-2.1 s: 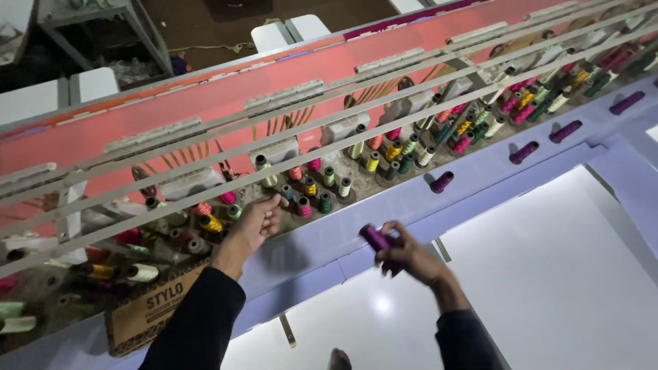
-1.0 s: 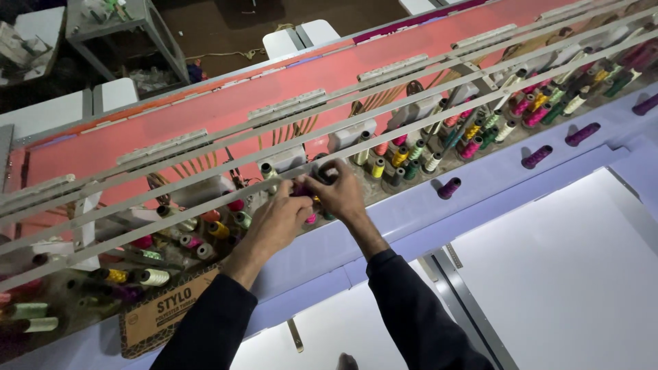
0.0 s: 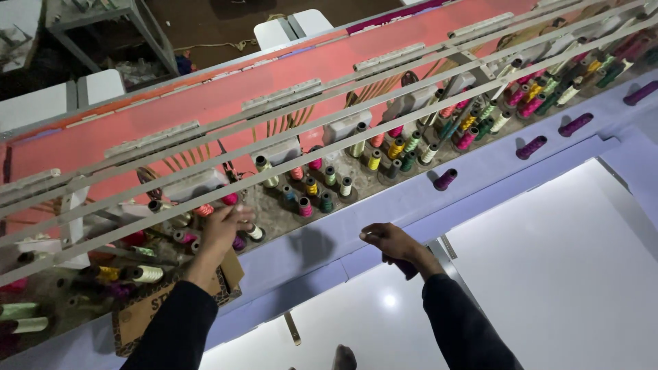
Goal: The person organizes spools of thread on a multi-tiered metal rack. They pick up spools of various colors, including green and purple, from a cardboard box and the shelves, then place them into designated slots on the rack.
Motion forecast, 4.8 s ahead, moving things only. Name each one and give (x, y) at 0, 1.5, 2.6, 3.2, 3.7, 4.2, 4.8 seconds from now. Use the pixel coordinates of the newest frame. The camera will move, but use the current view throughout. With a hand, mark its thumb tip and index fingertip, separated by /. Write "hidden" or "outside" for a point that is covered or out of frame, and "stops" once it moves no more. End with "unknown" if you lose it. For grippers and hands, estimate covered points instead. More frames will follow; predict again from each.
purple thread spool: (403, 264) (371, 306) (368, 258) (366, 235) (356, 225) (349, 224) (349, 224)
STYLO cardboard box: (159, 306) (159, 306) (159, 306) (159, 306) (159, 306) (178, 299) (156, 301)
left hand: (240, 210)/(244, 206) (311, 173)/(316, 176) (359, 239)/(352, 258) (332, 282)/(327, 249) (268, 297)/(262, 268) (192, 335)/(181, 301) (142, 300)/(143, 283)
right hand: (362, 236)/(362, 234) (356, 312)/(372, 320) (347, 257)/(357, 259) (361, 241)/(362, 230) (366, 228)/(362, 216) (364, 230)/(360, 214) (228, 285)/(230, 281)

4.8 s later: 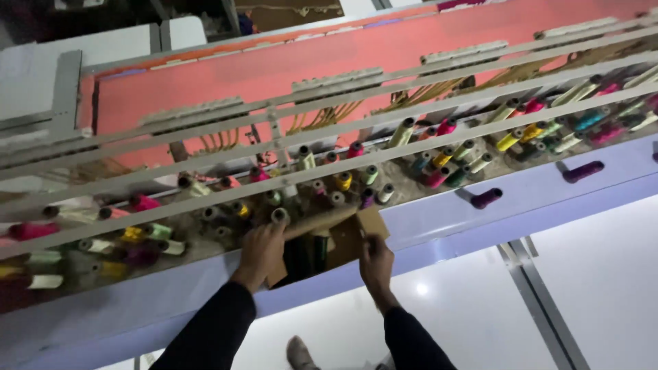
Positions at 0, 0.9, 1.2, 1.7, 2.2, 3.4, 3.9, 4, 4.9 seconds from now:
STYLO cardboard box: (314, 247) (217, 281) (205, 284) (198, 287) stops
dark green thread spool: (321, 250) (268, 276) (250, 293) (275, 250) (299, 255) (308, 236) (279, 270) (271, 279) (258, 263)
left hand: (284, 245)/(285, 229) (168, 270)/(178, 254) (171, 313)/(176, 282) (241, 281)/(235, 299) (231, 276)/(225, 291) (268, 278)/(271, 279) (262, 250)/(270, 279) (270, 254)/(258, 286) (250, 253)/(250, 269)
right hand: (367, 244)/(367, 240) (260, 283)/(266, 263) (259, 286)/(261, 272) (296, 258)/(280, 248) (313, 251)/(286, 250) (319, 233)/(301, 238) (281, 264)/(278, 267) (269, 274)/(271, 272) (310, 289)/(306, 295)

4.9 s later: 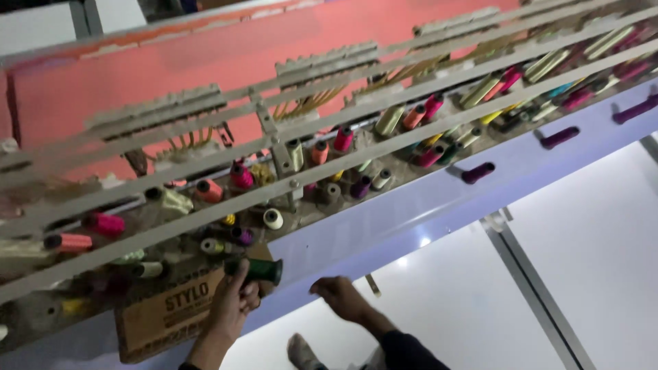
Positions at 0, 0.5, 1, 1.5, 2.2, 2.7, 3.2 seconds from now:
dark green thread spool: (255, 271) (289, 276) (349, 204) (358, 193) stops
purple thread spool: (361, 187) (360, 189) (413, 231) (396, 271) (428, 276) (411, 207) (401, 243)
left hand: (244, 262)/(246, 279) (284, 284)/(283, 270) (351, 215)/(348, 197) (347, 215)/(353, 225) (311, 216)/(318, 223) (329, 219)/(328, 221) (367, 212)/(373, 210)
right hand: (314, 289)/(310, 295) (352, 211)/(351, 191) (395, 246)/(407, 229) (377, 280)/(385, 255) (425, 273)/(425, 261) (389, 202)/(411, 170) (372, 246)/(376, 223)

